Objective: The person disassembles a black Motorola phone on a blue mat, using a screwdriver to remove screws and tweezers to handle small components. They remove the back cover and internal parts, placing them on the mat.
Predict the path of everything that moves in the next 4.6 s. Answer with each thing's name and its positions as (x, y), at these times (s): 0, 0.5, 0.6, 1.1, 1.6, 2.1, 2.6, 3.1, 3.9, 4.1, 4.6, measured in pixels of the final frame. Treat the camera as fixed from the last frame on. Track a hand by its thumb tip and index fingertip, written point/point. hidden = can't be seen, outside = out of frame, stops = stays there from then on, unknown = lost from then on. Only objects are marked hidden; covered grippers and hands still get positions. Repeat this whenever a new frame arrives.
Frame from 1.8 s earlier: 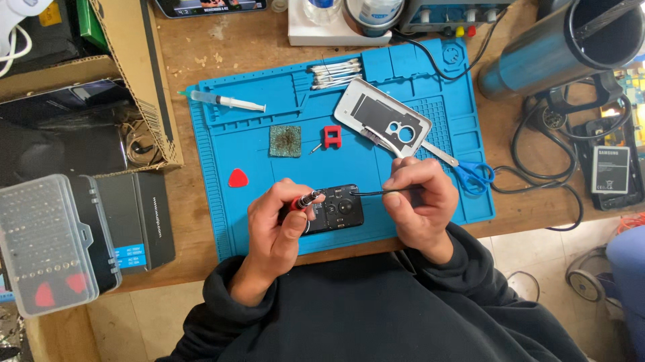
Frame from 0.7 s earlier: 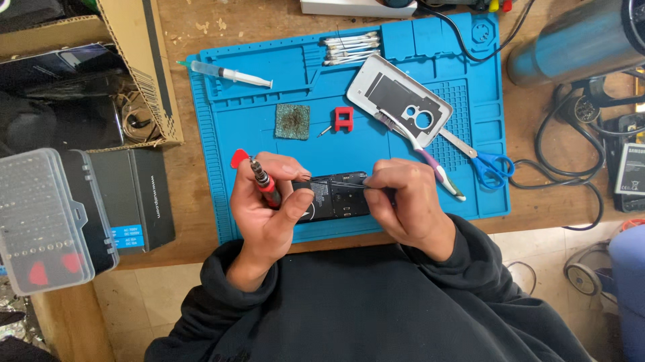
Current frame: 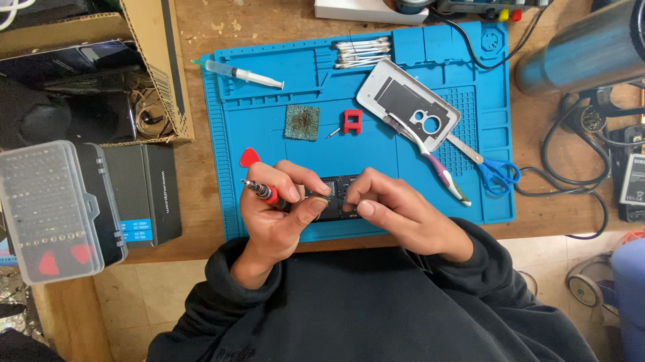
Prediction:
red and black precision screwdriver: (272, 196) (277, 199) (277, 199) (279, 198) (283, 188) (297, 162) (301, 164) (289, 174) stops
black curved tweezers: (338, 201) (339, 206) (338, 206) (341, 205) (362, 192) (389, 181) (391, 175) (359, 193) (360, 211) (368, 215) (362, 203)
left hand: (327, 196)/(291, 198) (328, 203)/(296, 202) (328, 202)/(297, 201) (329, 202)/(298, 201) (326, 195)/(305, 187) (301, 167)/(301, 159) (307, 166)/(306, 157) (365, 204)/(362, 174) (365, 227)/(361, 223) (358, 217)/(357, 225) (347, 206)/(348, 209)
right hand: (360, 200)/(348, 209) (353, 207)/(348, 222) (352, 207)/(350, 222) (354, 208)/(346, 216) (376, 198)/(358, 209) (402, 190)/(376, 193) (400, 190)/(383, 193) (368, 191)/(350, 195) (366, 231)/(355, 214) (386, 228)/(377, 211) (355, 212)/(355, 193)

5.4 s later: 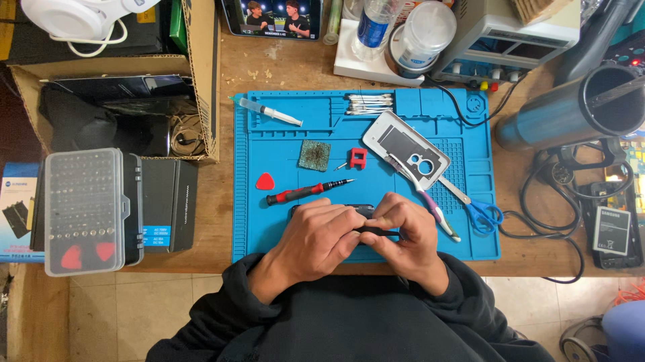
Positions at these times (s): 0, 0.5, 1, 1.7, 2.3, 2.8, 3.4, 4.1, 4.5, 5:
black curved tweezers: (371, 230) (371, 232) (370, 235) (368, 232) (369, 232) (369, 232) (369, 247) (372, 243) (444, 197) (458, 191)
left hand: (362, 234)/(362, 234) (361, 237)/(360, 236) (359, 238)/(362, 238) (366, 241)/(359, 226) (366, 241)/(358, 225) (363, 231)/(365, 223) (360, 236)/(361, 227) (351, 223)/(361, 225) (322, 225)/(313, 219) (321, 192)/(313, 187)
right hand: (360, 234)/(367, 226) (359, 235)/(368, 228) (359, 240)/(368, 231) (367, 241)/(374, 228) (367, 242)/(375, 229) (365, 241)/(377, 230) (355, 240)/(365, 236) (355, 233)/(355, 223) (438, 206)/(435, 198) (463, 202)/(455, 190)

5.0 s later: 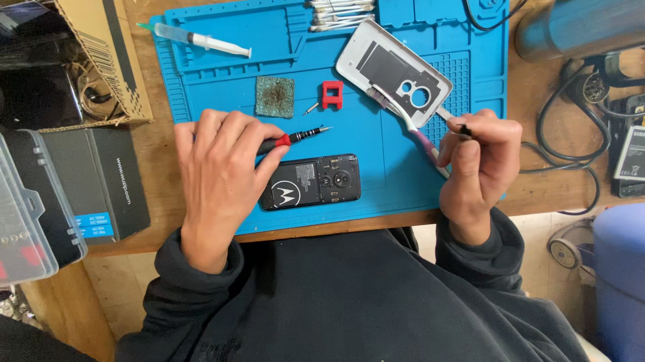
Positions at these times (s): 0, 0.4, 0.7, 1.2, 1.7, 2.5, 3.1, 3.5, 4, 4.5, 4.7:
red and black precision screwdriver: (274, 143) (270, 142) (265, 147) (262, 156) (264, 153) (257, 152) (259, 144) (261, 145) (263, 148) (259, 151) (259, 151)
black curved tweezers: (465, 131) (431, 137) (413, 140) (382, 129) (370, 131) (363, 146) (359, 146) stops
left hand: (289, 144)/(276, 139) (272, 140)/(273, 139) (261, 138)/(266, 143) (272, 149)/(261, 146) (276, 151)/(264, 142) (265, 141)/(259, 139) (263, 135)/(260, 131) (265, 138)/(262, 130) stops
right hand: (471, 146)/(460, 127) (422, 144)/(436, 123) (402, 146)/(401, 130) (383, 138)/(394, 129) (379, 136)/(380, 125) (361, 144)/(374, 144) (354, 148)/(369, 148) stops

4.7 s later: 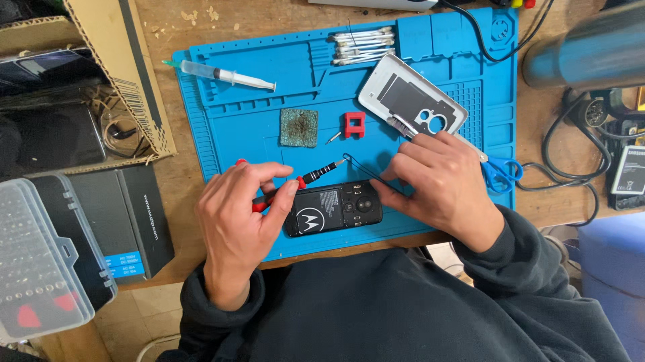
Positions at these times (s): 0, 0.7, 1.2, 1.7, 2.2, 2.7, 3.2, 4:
red and black precision screwdriver: (290, 188) (289, 190) (289, 188) (288, 190) (298, 190) (352, 237) (427, 199) (532, 200)
black curved tweezers: (379, 178) (385, 170) (391, 158) (396, 158) (411, 181) (409, 183) stops
left hand: (295, 179)/(289, 168) (294, 182)/(289, 171) (290, 180)/(287, 169) (290, 180)/(286, 167) (310, 189)/(299, 175) (388, 238)/(378, 223) (343, 231)/(340, 203) (343, 232)/(338, 201)
right hand: (372, 179)/(390, 180) (383, 177)/(402, 178) (381, 156)/(400, 160) (389, 157)/(406, 161) (412, 183)/(418, 176) (362, 228)/(365, 210) (427, 212)/(411, 193) (527, 220)/(472, 188)

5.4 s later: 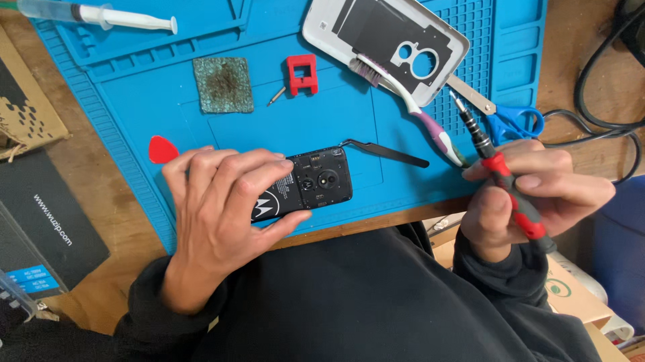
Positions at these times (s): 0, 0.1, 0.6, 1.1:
red and black precision screwdriver: (504, 181) (505, 176) (498, 154) (429, 234)
left hand: (315, 208)/(285, 165) (317, 206)/(285, 165) (317, 206)/(289, 162) (299, 210)/(288, 182)
right hand: (493, 192)/(536, 184) (488, 180)/(533, 182) (510, 175)/(533, 174) (410, 261)/(452, 238)

